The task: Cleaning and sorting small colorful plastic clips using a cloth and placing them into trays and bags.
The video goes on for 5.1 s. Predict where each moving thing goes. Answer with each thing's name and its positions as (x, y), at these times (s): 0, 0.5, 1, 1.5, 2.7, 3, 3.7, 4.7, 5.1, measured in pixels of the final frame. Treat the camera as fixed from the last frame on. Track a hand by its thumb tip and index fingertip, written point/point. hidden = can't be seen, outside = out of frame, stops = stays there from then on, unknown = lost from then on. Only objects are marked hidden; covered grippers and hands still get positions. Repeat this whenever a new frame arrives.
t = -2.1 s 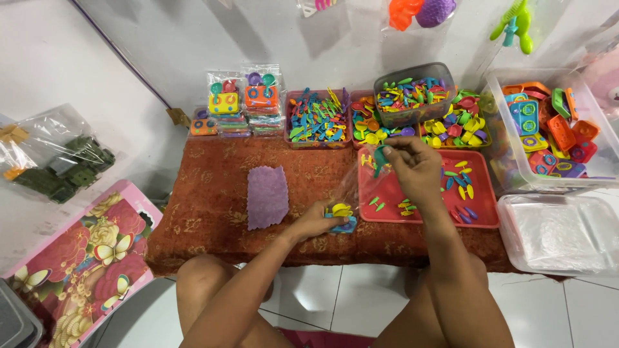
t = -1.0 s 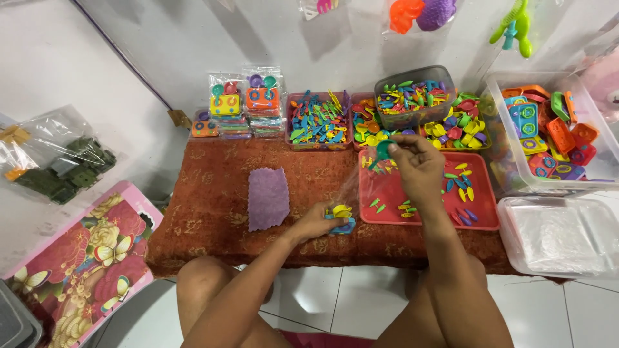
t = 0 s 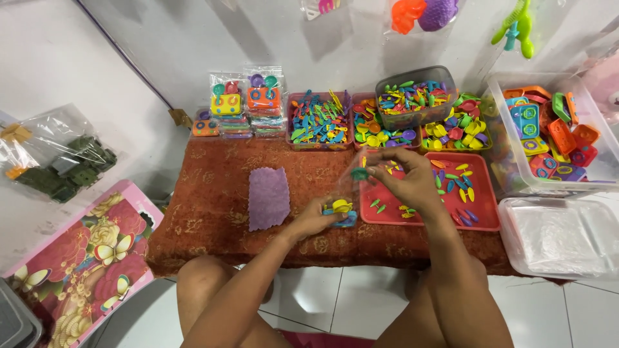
clear plastic bag with blue toy stove set: (344, 203) (338, 191) (344, 185) (343, 183) (343, 184) (344, 185) (347, 186) (355, 182) (346, 181)
small green toy pan: (360, 174) (332, 187) (339, 177) (332, 173) (331, 167) (331, 169) (334, 171) (341, 165) (330, 164)
left hand: (346, 219)/(346, 203) (345, 204)/(342, 197) (342, 188)/(345, 187) (338, 181)/(340, 175) (337, 172)/(341, 177) (336, 174)/(341, 176) (339, 174)/(344, 178) (347, 182)/(347, 172) (336, 174)/(337, 168)
right hand: (370, 173)/(373, 158) (349, 185)/(352, 162) (353, 175)/(355, 164) (351, 167)/(355, 163) (346, 176)/(350, 166) (354, 171)/(355, 157) (351, 165)/(354, 151) (362, 156)/(368, 155) (344, 172)/(353, 154)

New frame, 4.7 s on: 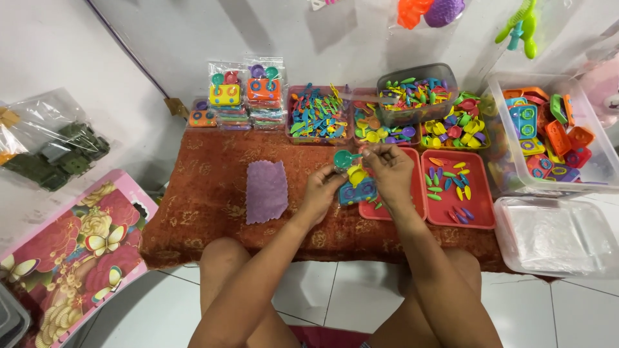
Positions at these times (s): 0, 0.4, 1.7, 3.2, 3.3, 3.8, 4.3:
clear plastic bag with blue toy stove set: (357, 177) (348, 175) (338, 170) (344, 176) stops
small green toy pan: (343, 159) (332, 157) (320, 152) (331, 153) (331, 154) (338, 160) (337, 161)
left hand: (349, 176)/(348, 167) (338, 168)/(339, 162) (323, 158)/(324, 161) (334, 160)/(332, 157) (333, 159)/(332, 156) (336, 160)/(335, 156) (334, 160)/(334, 152)
right hand: (365, 150)/(371, 150) (346, 166)/(356, 148) (337, 182)/(348, 157) (352, 163)/(356, 157) (350, 165)/(356, 161) (350, 169)/(353, 164) (354, 166)/(355, 159)

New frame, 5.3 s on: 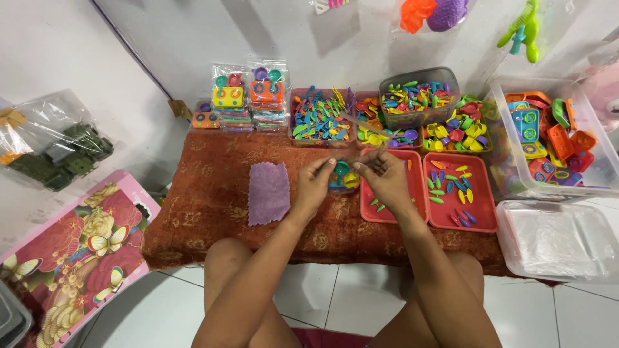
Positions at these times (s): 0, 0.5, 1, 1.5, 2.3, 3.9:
clear plastic bag with blue toy stove set: (343, 176) (343, 177) (347, 180) (352, 178) (346, 169) (350, 161)
left hand: (334, 162)/(337, 156) (333, 161)/(336, 157) (342, 168)/(341, 165) (341, 181)/(349, 162) (331, 157)/(332, 154) (334, 154)/(336, 149)
right hand: (357, 167)/(360, 160) (357, 165)/(361, 160) (359, 163)/(363, 159) (369, 157)/(373, 154) (347, 176)/(373, 132) outside

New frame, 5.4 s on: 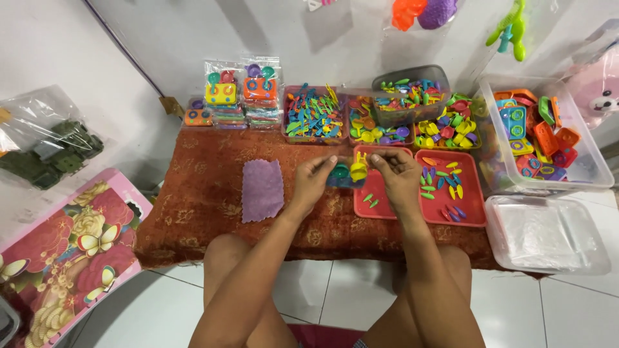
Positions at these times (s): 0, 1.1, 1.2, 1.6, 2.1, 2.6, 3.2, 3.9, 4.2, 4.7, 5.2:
clear plastic bag with blue toy stove set: (347, 172) (350, 170) (352, 171) (349, 176) (358, 178) (358, 165) (194, 96) (189, 124) (191, 126) (196, 125) (203, 114)
small green toy pan: (339, 172) (343, 175) (344, 177) (343, 179) (350, 170) (348, 158) (176, 94) (180, 115) (186, 117) (193, 117) (200, 104)
left hand: (338, 160)/(339, 156) (340, 167)/(340, 153) (340, 167)/(341, 155) (341, 172)/(338, 172) (355, 184)/(351, 166) (351, 178)/(342, 160) (187, 115)/(166, 103) (178, 124)/(175, 119) (179, 126)/(174, 119) (184, 124)/(177, 118) (234, 164)/(229, 151)
right hand: (373, 158)/(376, 153) (370, 165)/(376, 154) (367, 168)/(374, 154) (367, 170)/(367, 165) (379, 162)/(390, 144) (370, 167)/(383, 146) (378, 170)/(382, 159) (383, 252)/(375, 230) (384, 263)/(375, 240) (367, 258)/(363, 232) (341, 257)/(349, 261)

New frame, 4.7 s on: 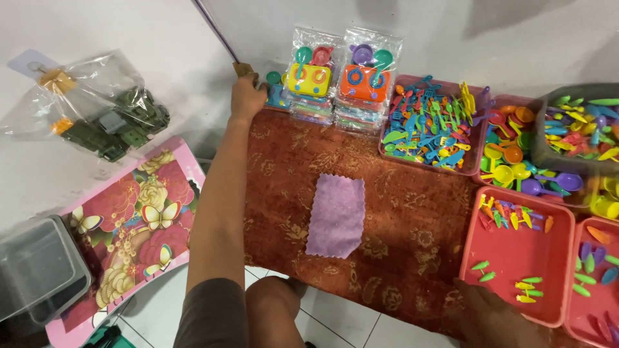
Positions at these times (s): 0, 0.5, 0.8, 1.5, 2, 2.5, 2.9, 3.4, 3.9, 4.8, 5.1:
clear plastic bag with blue toy stove set: (276, 89) (284, 78) stops
small green toy pan: (274, 78) (283, 66) stops
purple and white cloth: (336, 216) (336, 216) (350, 219) (350, 186) (367, 240) (406, 266) (484, 248) (512, 200) (523, 213) (495, 217) (493, 222)
purple toy stove: outside outside outside outside outside outside outside (496, 236) (502, 235) (476, 246) (473, 246)
left hand: (263, 87)/(256, 77) (320, 175)/(318, 157) (367, 253)/(361, 234) (363, 213)/(356, 211) (372, 210)/(380, 216) (419, 246)/(430, 245) (474, 209)/(477, 208) (492, 212)/(511, 206) (518, 237)/(511, 208) (503, 229)/(488, 191) (489, 223)/(513, 210)
right hand: (456, 320)/(459, 283) outside outside outside outside outside outside (473, 273)/(508, 232) (530, 286)/(563, 214) (468, 259)/(493, 230) (474, 259)/(469, 232)

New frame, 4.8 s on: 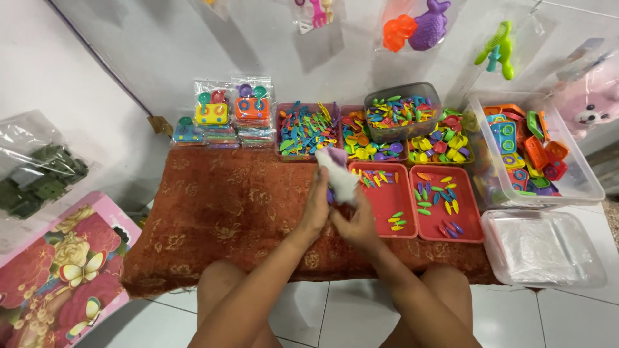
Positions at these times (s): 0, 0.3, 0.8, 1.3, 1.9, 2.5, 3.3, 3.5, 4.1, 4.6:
purple and white cloth: (338, 174) (339, 178) (343, 181) (330, 184) (341, 188) (346, 187) (333, 184) (332, 186) (326, 181) (336, 178)
purple toy stove: (329, 191) (324, 189) (326, 192) (304, 179) (317, 183) (329, 187) hidden hidden (309, 185) (324, 190)
left hand: (325, 166)/(326, 157) (317, 165)/(336, 161) (321, 159)/(328, 159) (292, 156)/(314, 152) (325, 165)/(337, 169) (346, 179)/(339, 166) (318, 164)/(322, 172) (319, 164)/(324, 172) (307, 166)/(312, 172) (323, 171)/(331, 167)
right hand: (331, 204)/(338, 181) (332, 201)/(329, 190) (335, 190)/(331, 183) (325, 205)/(325, 200) (324, 206)/(335, 186) (326, 220)/(340, 228) (336, 303)/(352, 271) (364, 309)/(367, 281) (324, 233)/(326, 224) (327, 223)/(335, 213)

